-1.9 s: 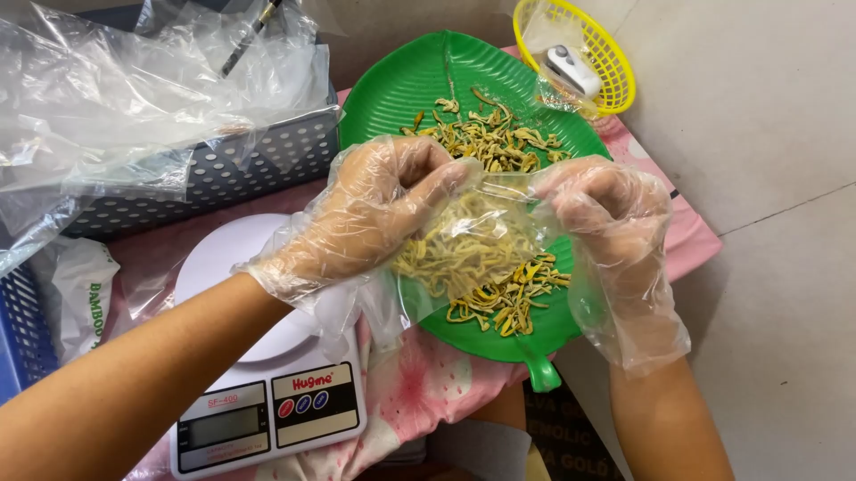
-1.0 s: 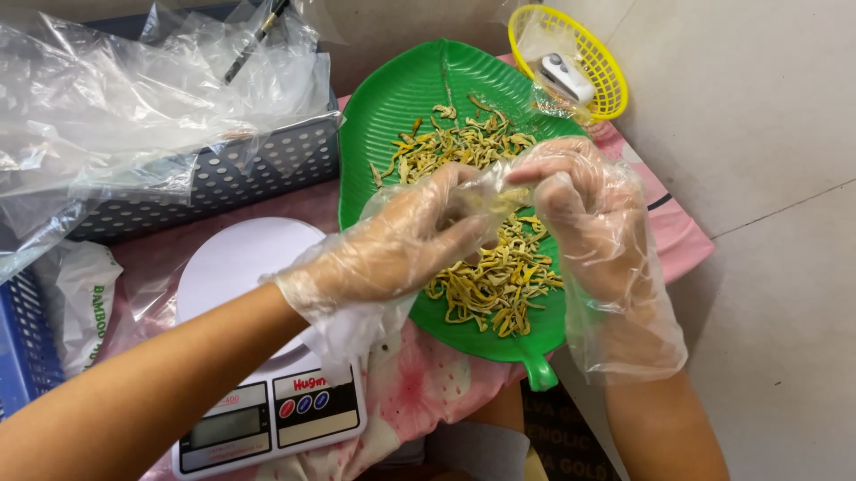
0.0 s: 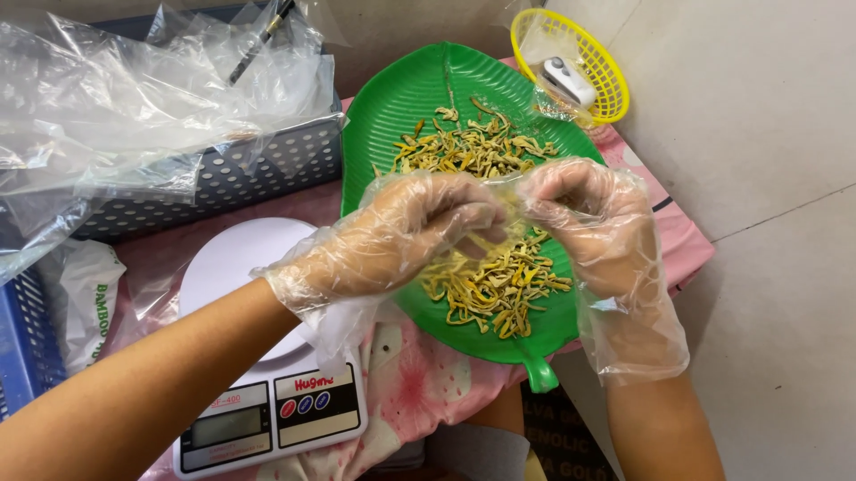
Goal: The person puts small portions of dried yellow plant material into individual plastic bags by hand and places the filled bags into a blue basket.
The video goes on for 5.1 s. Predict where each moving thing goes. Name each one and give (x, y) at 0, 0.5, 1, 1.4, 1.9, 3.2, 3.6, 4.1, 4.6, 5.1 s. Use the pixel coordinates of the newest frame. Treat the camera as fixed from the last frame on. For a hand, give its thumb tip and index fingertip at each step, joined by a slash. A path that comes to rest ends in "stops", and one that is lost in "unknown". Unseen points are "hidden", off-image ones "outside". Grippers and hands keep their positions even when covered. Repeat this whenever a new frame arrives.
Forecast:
small clear plastic bag: (479, 234) (479, 236) (483, 224) (477, 233) (477, 239) (476, 231) (481, 242) (469, 238) (467, 240) (466, 246)
left hand: (485, 209)/(502, 228) (482, 198)/(466, 234) (473, 171)/(472, 238) (478, 179)/(485, 223) (490, 198)/(484, 212) (481, 178)/(456, 195) (485, 175)/(452, 213) (476, 166)/(453, 207) (478, 162)/(448, 205) (476, 181)/(452, 214)
right hand: (527, 206)/(537, 203) (535, 192)/(543, 207) (507, 236)/(507, 196) (517, 210)/(522, 223) (530, 221)/(556, 176) (537, 199)/(553, 199) (551, 212)/(568, 207) (526, 240)/(544, 249) (513, 227)/(523, 230) (531, 233)/(535, 245)

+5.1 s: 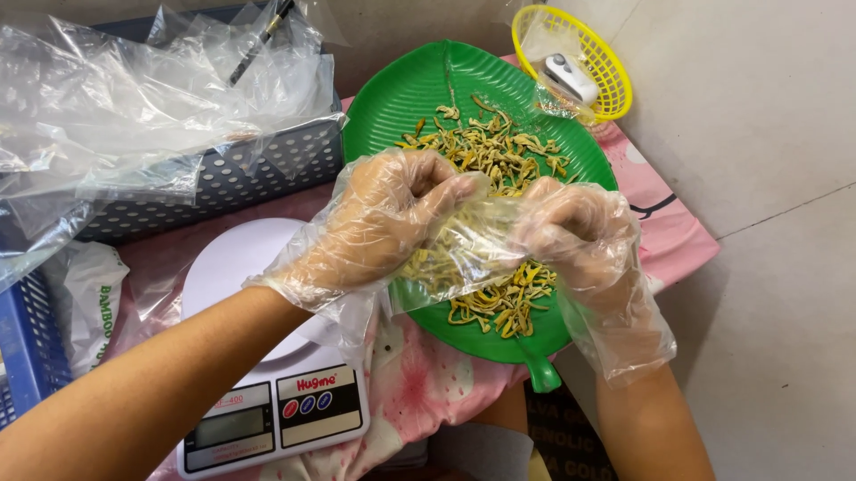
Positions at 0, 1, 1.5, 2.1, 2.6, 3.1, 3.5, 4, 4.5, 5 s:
small clear plastic bag: (465, 247) (453, 240) (502, 211) (484, 206) (484, 221) (470, 238) (469, 250) (461, 238) (465, 225) (480, 244)
left hand: (475, 181)/(451, 215) (469, 162)/(448, 204) (512, 279)/(505, 149) (454, 217)/(465, 151) (492, 247)/(481, 225) (487, 233)/(495, 239) (485, 225)/(496, 249) (442, 238)/(446, 251) (506, 279)/(487, 170) (491, 271)/(479, 218)
right hand: (530, 234)/(534, 245) (490, 245)/(489, 255) (510, 196)/(512, 216) (517, 201)/(520, 214) (532, 233)/(522, 211) (512, 224)/(513, 233) (495, 226)/(476, 227) (534, 184)/(537, 228) (509, 203)/(482, 220) (511, 218)/(508, 222)

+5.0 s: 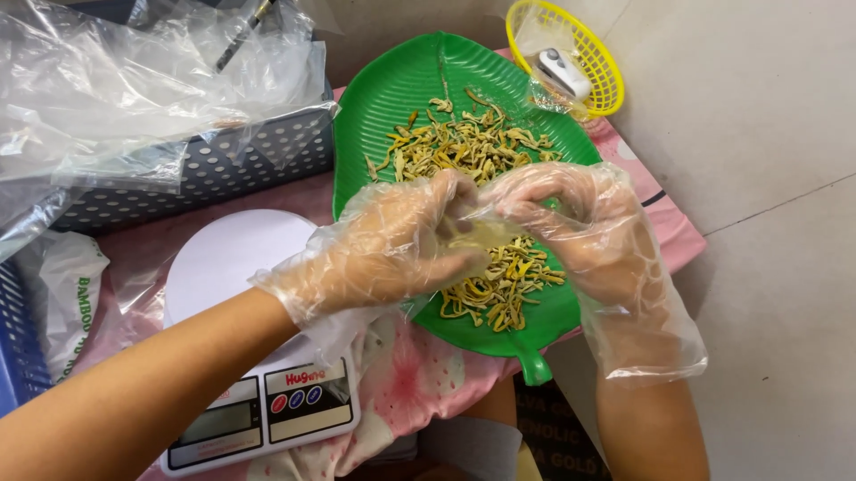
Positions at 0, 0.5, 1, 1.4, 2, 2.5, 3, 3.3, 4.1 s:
small clear plastic bag: (471, 234) (438, 301) (451, 276) (436, 286) (442, 272) (447, 271) (442, 275) stops
pinch of dried yellow plant strips: hidden hidden hidden hidden (535, 162) (520, 146) (489, 187) (478, 191) (459, 213)
left hand: (482, 262)/(470, 208) (482, 300)/(500, 247) (475, 275)/(466, 245) (472, 264)/(458, 243) (466, 260)/(447, 225) (480, 257)/(460, 225) (479, 257)/(455, 218) (477, 257)/(451, 228) (478, 250)/(443, 226)
right hand: (504, 207)/(500, 211) (501, 227)/(486, 237) (526, 168)/(522, 172) (462, 239)/(466, 228) (528, 167)/(538, 142) (506, 152)/(532, 131) (489, 187)/(494, 169) (479, 194)/(498, 183) (470, 210)/(472, 215)

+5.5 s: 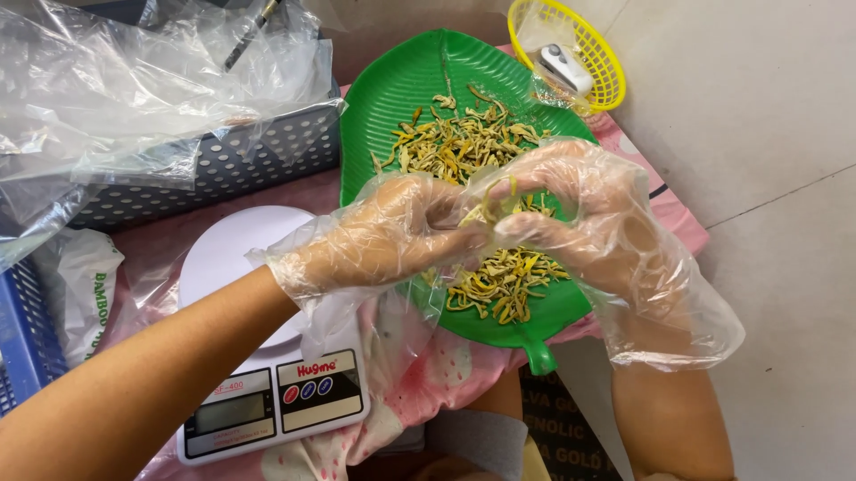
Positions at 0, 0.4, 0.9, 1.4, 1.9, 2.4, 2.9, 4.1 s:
small clear plastic bag: (457, 257) (472, 242) (484, 233) (483, 232) (486, 232) (473, 219) (480, 215) (473, 234)
pinch of dried yellow plant strips: (484, 210) (499, 203) (513, 200) (519, 200) (527, 182) (511, 171) (529, 174) hidden
left hand: (493, 230)/(460, 264) (489, 252)/(440, 238) (490, 237)/(453, 240) (494, 230)/(466, 230) (510, 202)/(506, 207) (489, 176)/(482, 186) (493, 179)/(483, 173) (490, 170)/(492, 177)
right hand: (499, 222)/(499, 203) (526, 197)/(532, 187) (559, 188)/(551, 189) (554, 176)/(566, 173) (551, 164)/(558, 158) (543, 181)/(539, 153) (569, 141)/(595, 145) (539, 188)/(550, 153)

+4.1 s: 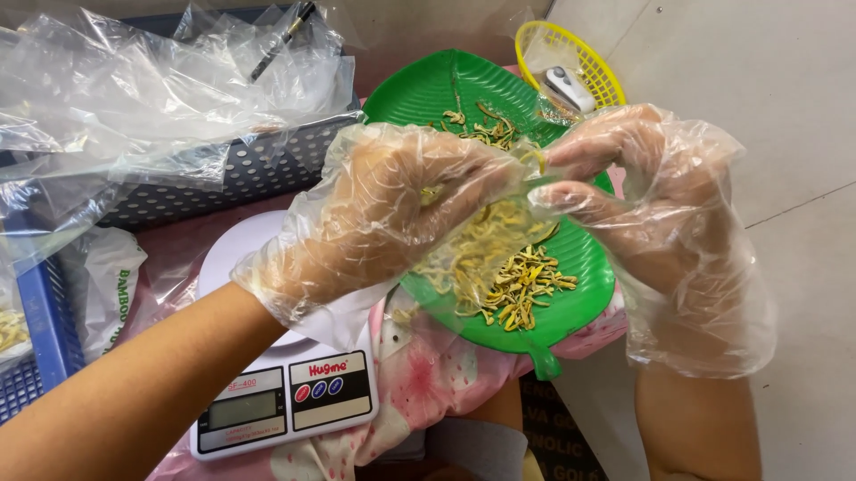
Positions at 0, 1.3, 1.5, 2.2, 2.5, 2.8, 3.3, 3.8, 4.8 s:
small clear plastic bag: (484, 238) (469, 232) (525, 208) (504, 222) (517, 240) (508, 296) (503, 288) (519, 271) (533, 263)
left hand: (503, 178)/(503, 186) (506, 131)/(490, 178) (531, 96)/(532, 137) (456, 52)/(471, 93) (439, 180)/(493, 98) (518, 250)/(542, 243) (487, 226)/(512, 220) (466, 236)/(482, 226) (472, 241)/(455, 236)
right hand: (547, 197)/(557, 166) (538, 203)/(540, 128) (460, 271)/(442, 248) (540, 308)/(480, 298) (574, 257)/(520, 247) (551, 267)/(491, 274) (543, 311)/(488, 292) (593, 282)/(563, 289) (668, 254)/(559, 299)

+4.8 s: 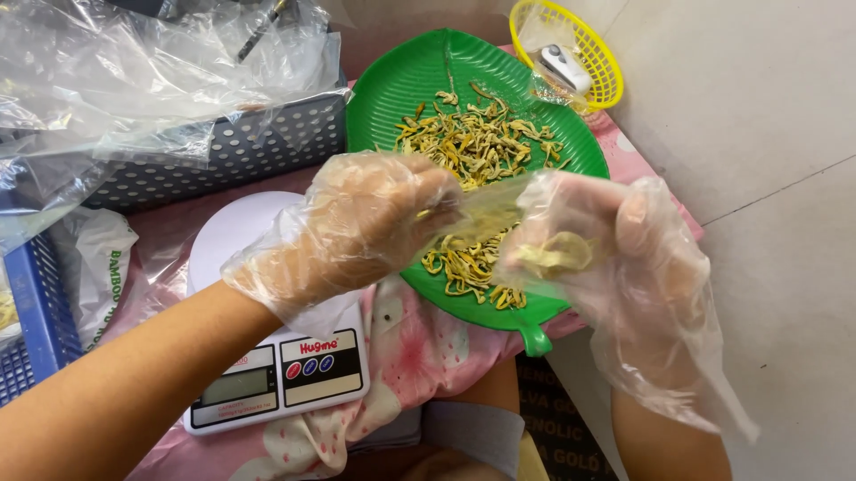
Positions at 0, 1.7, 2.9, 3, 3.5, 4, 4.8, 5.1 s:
small clear plastic bag: (515, 227) (521, 215) (484, 213) (487, 210) (488, 246) (479, 212) (476, 231) (481, 223)
left hand: (458, 211)/(441, 207) (442, 350)/(442, 344) (473, 196)/(428, 217) (474, 201)/(428, 214) (492, 239)/(449, 245) (459, 175)/(453, 204) (462, 184)/(434, 216) (454, 171)/(446, 208)
right hand: (634, 199)/(539, 260) (644, 148)/(588, 187) (560, 185)/(526, 178) (604, 177)/(563, 189) (510, 173)/(520, 191) (488, 218)/(495, 208) (535, 160)/(532, 207) (551, 209)/(545, 228)

